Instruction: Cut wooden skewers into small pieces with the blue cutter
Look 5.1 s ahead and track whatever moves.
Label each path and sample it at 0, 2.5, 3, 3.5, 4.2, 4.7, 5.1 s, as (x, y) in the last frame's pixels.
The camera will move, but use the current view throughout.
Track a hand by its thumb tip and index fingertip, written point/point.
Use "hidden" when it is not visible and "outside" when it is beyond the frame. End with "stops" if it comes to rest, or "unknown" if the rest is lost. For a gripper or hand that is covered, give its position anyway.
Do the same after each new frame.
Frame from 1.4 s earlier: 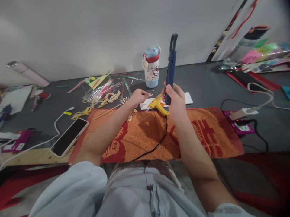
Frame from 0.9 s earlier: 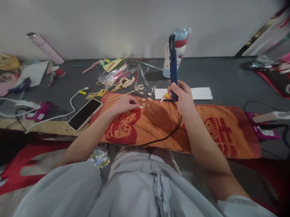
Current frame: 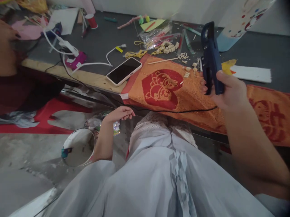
blue cutter: (211, 59) hidden (210, 83) (257, 43) (242, 31) (250, 28) (252, 29)
left hand: (134, 111)/(134, 116) (106, 132)/(109, 133) (120, 119)/(122, 122) (169, 83)/(166, 90) (175, 48)/(172, 52) (189, 73)/(183, 75) (184, 78)/(180, 78)

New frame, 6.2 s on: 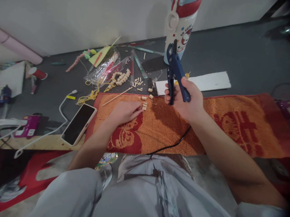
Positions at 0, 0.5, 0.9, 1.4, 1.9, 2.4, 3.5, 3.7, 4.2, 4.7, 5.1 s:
blue cutter: (176, 71) (176, 71) (175, 72) (175, 72) (171, 76) (164, 83) stops
long wooden skewer: (117, 96) (117, 96) (117, 96) (117, 96) (125, 92) (122, 94) (119, 89) (122, 90) (128, 100) (130, 100) (133, 108)
left hand: (142, 111)/(138, 111) (142, 115)/(147, 114) (142, 116)/(146, 114) (142, 115)/(146, 114) (122, 95)/(123, 95) (118, 96)/(119, 95) (117, 91)/(123, 88) (118, 93)/(125, 89) (126, 102)/(133, 100) (127, 103)/(134, 101) (131, 108)/(133, 109)
right hand: (187, 71)/(170, 87) (188, 71)/(170, 86) (187, 70)/(169, 87) (185, 72)/(169, 87) (180, 76)/(168, 89) (170, 86)/(163, 95) (170, 86)/(162, 95) (170, 86)/(162, 95) (171, 85)/(165, 95) (170, 85)/(165, 94) (170, 85)/(163, 96)

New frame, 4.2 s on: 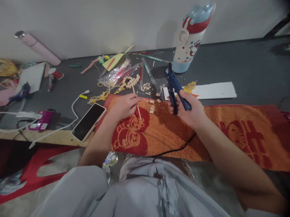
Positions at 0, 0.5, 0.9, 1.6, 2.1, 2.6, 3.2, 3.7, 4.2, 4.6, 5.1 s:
long wooden skewer: (137, 102) (139, 102) (141, 109) (138, 115) stops
left hand: (135, 104)/(142, 102) (137, 104)/(143, 104) (140, 110)/(142, 111) (147, 116)/(146, 117) stops

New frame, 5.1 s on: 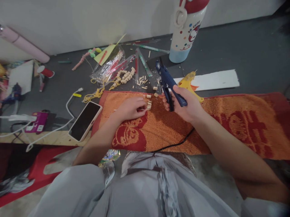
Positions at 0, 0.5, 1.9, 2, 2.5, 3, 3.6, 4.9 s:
blue cutter: (168, 82) (167, 82) (149, 100) (149, 100) (146, 105) (148, 105) (147, 105) (144, 101)
long wooden skewer: (134, 110) (133, 110) (123, 89) (123, 89) (123, 93) (122, 94) (120, 94) (118, 95)
left hand: (145, 110)/(144, 112) (145, 111)/(145, 112) (124, 89)/(124, 89) (124, 89)/(124, 89) (124, 92)/(126, 91) (125, 92)/(128, 91) (125, 92)/(128, 91) (125, 91)/(126, 95)
right hand: (174, 85)/(169, 94) (173, 85)/(168, 95) (155, 113)/(153, 108) (154, 114)/(153, 110) (152, 116)/(149, 116) (154, 116)/(154, 119) (153, 115)/(153, 120) (151, 115)/(148, 105)

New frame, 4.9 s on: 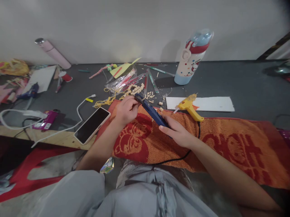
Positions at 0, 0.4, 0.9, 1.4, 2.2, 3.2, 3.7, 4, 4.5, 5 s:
blue cutter: (153, 113) (158, 106) (153, 104) (152, 103) (159, 106) (154, 108) (156, 107) stops
long wooden skewer: (131, 105) (136, 97) (128, 100) (128, 100) (137, 97) (136, 98) (137, 99) stops
left hand: (137, 103)/(137, 105) (149, 110)/(146, 110) (163, 116)/(160, 109) (161, 116)/(158, 111) (151, 111)/(152, 109) (134, 103)/(141, 102) (137, 102)/(141, 105) (138, 102)/(141, 107) stops
right hand: (158, 126)/(155, 117) (162, 118)/(158, 112) (159, 122)/(153, 111) (157, 122)/(152, 114) (162, 118)/(159, 115) (161, 126)/(158, 110) (162, 126)/(162, 110) stops

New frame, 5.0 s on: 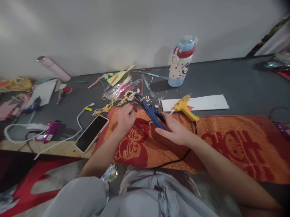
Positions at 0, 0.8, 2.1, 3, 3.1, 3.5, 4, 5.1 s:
long wooden skewer: (133, 105) (132, 104) (133, 105) (133, 106) (133, 106) (131, 104) (124, 108) (134, 104)
left hand: (133, 109)/(136, 113) (132, 110)/(136, 113) (134, 108)/(138, 111) (133, 109)/(137, 113) (133, 109)/(137, 113) (143, 112)/(141, 109) (155, 119)/(155, 112) (135, 108)/(136, 106)
right hand: (156, 129)/(156, 115) (158, 128)/(159, 112) (157, 128)/(157, 114) (157, 126)/(155, 115) (157, 126)/(155, 115) (156, 121)/(154, 114) (152, 125)/(148, 114) (155, 126)/(155, 114)

